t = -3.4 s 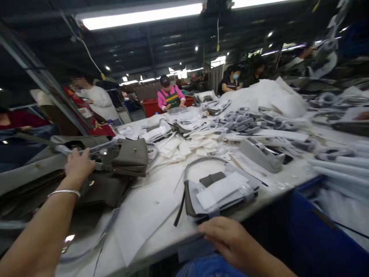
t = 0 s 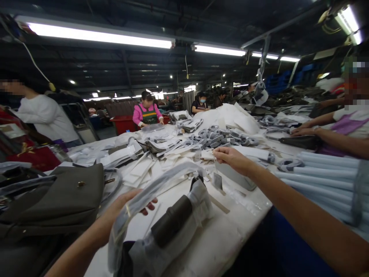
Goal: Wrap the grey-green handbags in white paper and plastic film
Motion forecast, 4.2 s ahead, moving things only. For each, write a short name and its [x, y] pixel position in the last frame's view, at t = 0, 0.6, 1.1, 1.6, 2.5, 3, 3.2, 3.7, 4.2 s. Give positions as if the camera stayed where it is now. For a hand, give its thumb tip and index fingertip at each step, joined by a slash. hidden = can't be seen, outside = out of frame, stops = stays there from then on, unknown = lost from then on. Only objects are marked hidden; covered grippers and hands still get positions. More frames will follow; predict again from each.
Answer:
handbag wrapped in white paper: hidden [162, 248] [175, 230] stops
brown hang tag with string: [217, 181] [196, 242] [180, 231] [194, 239] [160, 255] outside outside outside outside
right hand: [212, 154]/[215, 158] [190, 191]/[190, 193] [188, 211]/[185, 208] [191, 207]/[186, 211] [162, 262]/[158, 243] outside outside/[56, 270] outside/[33, 272] outside/[88, 239]

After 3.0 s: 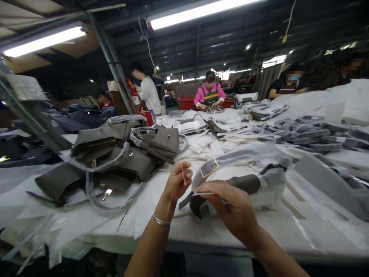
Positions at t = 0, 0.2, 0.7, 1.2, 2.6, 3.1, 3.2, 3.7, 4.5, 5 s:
handbag wrapped in white paper: [242, 190] [242, 190] [242, 190] [242, 190] [242, 190] [242, 190] [242, 190] [242, 190] [242, 190] [232, 190]
brown hang tag with string: [205, 193] [189, 174] [190, 182] [186, 189] hidden hidden hidden hidden [206, 192] [206, 192]
coiled strap in plastic film: hidden hidden hidden hidden hidden [314, 134] [311, 134] [336, 136] [244, 162] [246, 160]
left hand: [186, 169]/[187, 165] [184, 176]/[191, 170] [190, 179]/[192, 174] [176, 193]/[168, 188] unknown
right hand: [206, 192]/[198, 189] [196, 178]/[190, 158] [200, 174]/[187, 152] [202, 178]/[199, 155] [298, 171]/[293, 166] [304, 132]/[307, 128] [305, 133]/[309, 131] [347, 141]/[330, 147] [262, 161]/[255, 165] [252, 158]/[247, 162]

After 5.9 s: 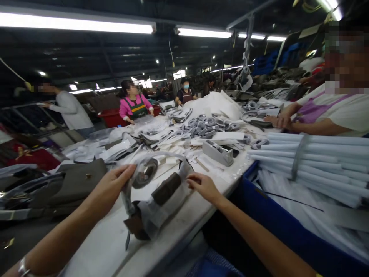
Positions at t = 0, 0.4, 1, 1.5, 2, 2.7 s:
handbag wrapped in white paper: [164, 199] [167, 188] [164, 189] [161, 194] [159, 199] [153, 201]
brown hang tag with string: [135, 225] [148, 217] [144, 224] [143, 225] [140, 228] [136, 232]
coiled strap in plastic film: [144, 172] [158, 166] [159, 169] [160, 166] hidden hidden
brown cardboard strip: [199, 176] [195, 174] [193, 173] [170, 175] [159, 172] [158, 173]
left hand: [140, 166]/[143, 170] [153, 162]/[155, 165] [155, 164]/[159, 169] [157, 167]/[159, 174] [156, 170]/[160, 169] [154, 170]/[156, 169]
right hand: [186, 180]/[185, 180] [196, 175]/[199, 175] [190, 174]/[189, 178] [170, 175]/[170, 182] [158, 169]/[157, 174] [168, 165]/[164, 167]

